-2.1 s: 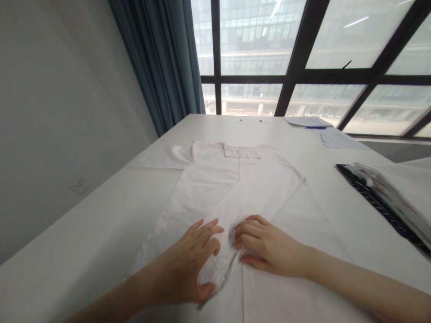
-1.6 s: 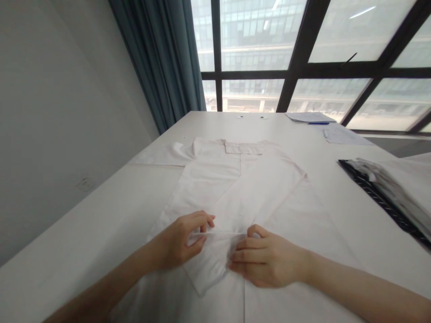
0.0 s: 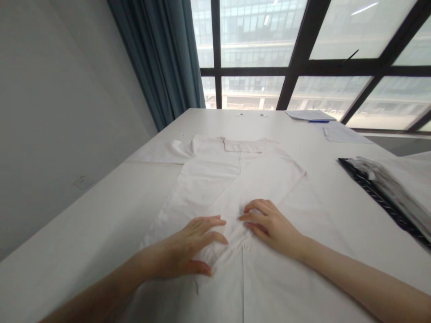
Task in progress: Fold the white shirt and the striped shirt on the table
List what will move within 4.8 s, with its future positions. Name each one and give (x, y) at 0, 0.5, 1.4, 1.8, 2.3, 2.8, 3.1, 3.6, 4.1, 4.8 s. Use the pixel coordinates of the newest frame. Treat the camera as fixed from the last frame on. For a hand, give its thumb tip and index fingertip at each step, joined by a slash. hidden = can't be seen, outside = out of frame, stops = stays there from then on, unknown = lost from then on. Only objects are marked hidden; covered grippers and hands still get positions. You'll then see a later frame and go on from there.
left hand: (211, 274)/(225, 246) (218, 269)/(241, 247) (217, 273)/(242, 247) (221, 272)/(242, 246) (222, 276)/(242, 247) (163, 162)/(161, 158) (144, 155)/(146, 152) (142, 131)/(155, 133) (217, 192)/(228, 187) (196, 176)/(196, 160)
right hand: (250, 224)/(240, 222) (259, 212)/(242, 205) (249, 180)/(246, 168) (265, 156)/(266, 149) (272, 150)/(269, 145) (274, 188)/(266, 179) (274, 187)/(266, 179) (274, 186)/(266, 179) (274, 187)/(266, 178) (256, 154)/(256, 148)

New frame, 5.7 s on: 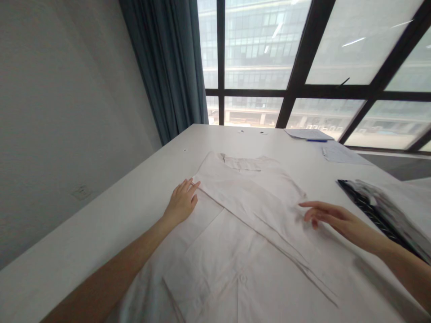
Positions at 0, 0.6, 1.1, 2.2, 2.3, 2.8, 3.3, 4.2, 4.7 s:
left hand: (194, 194)/(199, 183) (192, 184)/(200, 179) (187, 183)/(195, 180) (220, 204)/(226, 193) (220, 213)/(228, 201) (210, 211)/(218, 211) (198, 194)/(201, 184) (219, 168)/(214, 160) (218, 160)/(213, 154)
right hand: (314, 212)/(299, 207) (312, 228)/(301, 216) (311, 238)/(303, 226) (288, 276)/(291, 276) (293, 288)/(294, 282) (297, 322)/(297, 317) (306, 259)/(295, 240) (253, 273)/(237, 238) (251, 260)/(238, 237)

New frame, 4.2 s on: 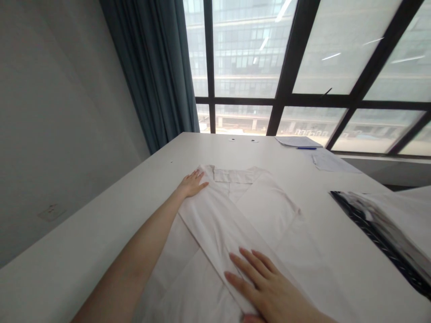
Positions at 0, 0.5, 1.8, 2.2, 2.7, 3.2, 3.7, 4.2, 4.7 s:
white shirt: (227, 253) (227, 248) (227, 268) (227, 267) (228, 273) (229, 270) (227, 272) (228, 267) (228, 263)
left hand: (207, 182)/(202, 173) (207, 173)/(201, 166) (223, 230)/(222, 208) (198, 203)/(194, 188) (238, 284)/(248, 254) (204, 236)/(207, 214) (206, 230)/(211, 213) (217, 209)/(217, 193) (211, 186)/(205, 175)
right hand: outside/(225, 277) (243, 304)/(226, 275) (251, 317)/(231, 280) outside/(246, 304) (275, 319)/(255, 282) outside/(257, 298) outside/(258, 300) outside/(259, 301) outside/(257, 295)

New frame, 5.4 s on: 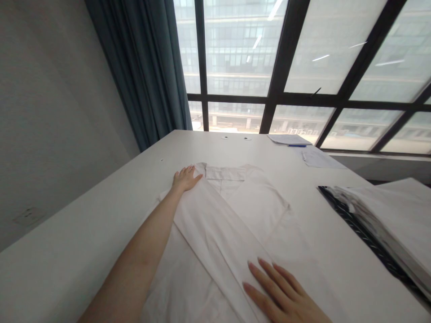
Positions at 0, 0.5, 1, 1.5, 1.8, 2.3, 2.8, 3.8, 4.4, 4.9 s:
white shirt: (220, 255) (218, 258) (218, 264) (217, 273) (217, 271) (217, 270) (216, 274) (214, 278) (220, 268) (224, 279)
left hand: (201, 174)/(194, 167) (200, 180)/(201, 173) (171, 204)/(171, 191) (166, 304)/(175, 278) (154, 307)/(166, 285) (147, 299)/(161, 281) outside outside outside/(239, 293) outside/(240, 322)
right hand: outside/(244, 286) outside/(244, 290) outside/(247, 294) (304, 304)/(290, 277) (307, 314)/(292, 285) (309, 317)/(294, 289) outside outside (268, 308)/(247, 276) unknown

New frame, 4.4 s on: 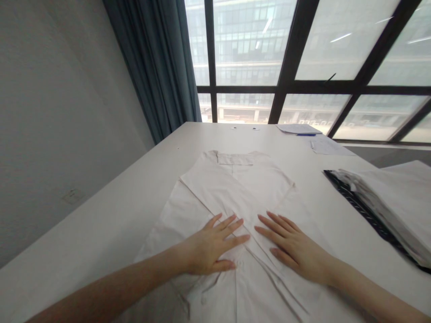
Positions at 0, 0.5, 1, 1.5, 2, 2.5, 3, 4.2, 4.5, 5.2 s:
left hand: (235, 270)/(250, 238) (231, 294)/(251, 251) (223, 212)/(232, 204) (245, 222)/(243, 220) (246, 222)/(243, 223) (246, 221)/(243, 222) (243, 223)/(246, 224) (234, 211)/(243, 200) (235, 209)/(241, 198) (236, 211)/(241, 197)

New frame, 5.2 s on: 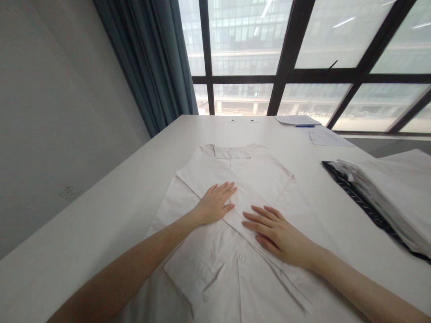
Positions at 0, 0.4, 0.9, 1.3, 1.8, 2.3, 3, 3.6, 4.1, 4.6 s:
left hand: (233, 204)/(238, 190) (227, 199)/(238, 190) (228, 213)/(233, 198) (208, 256)/(225, 241) (207, 265)/(230, 260) (200, 273)/(224, 269) (229, 226)/(241, 209) (249, 232)/(257, 212) unknown
right hand: (259, 237)/(242, 225) (250, 272)/(231, 248) (248, 275)/(229, 241) (248, 273)/(229, 242) (248, 273)/(230, 243) (249, 248)/(239, 221) (248, 254)/(237, 226) (263, 185)/(260, 175) (266, 179)/(260, 169) (259, 161)/(262, 154)

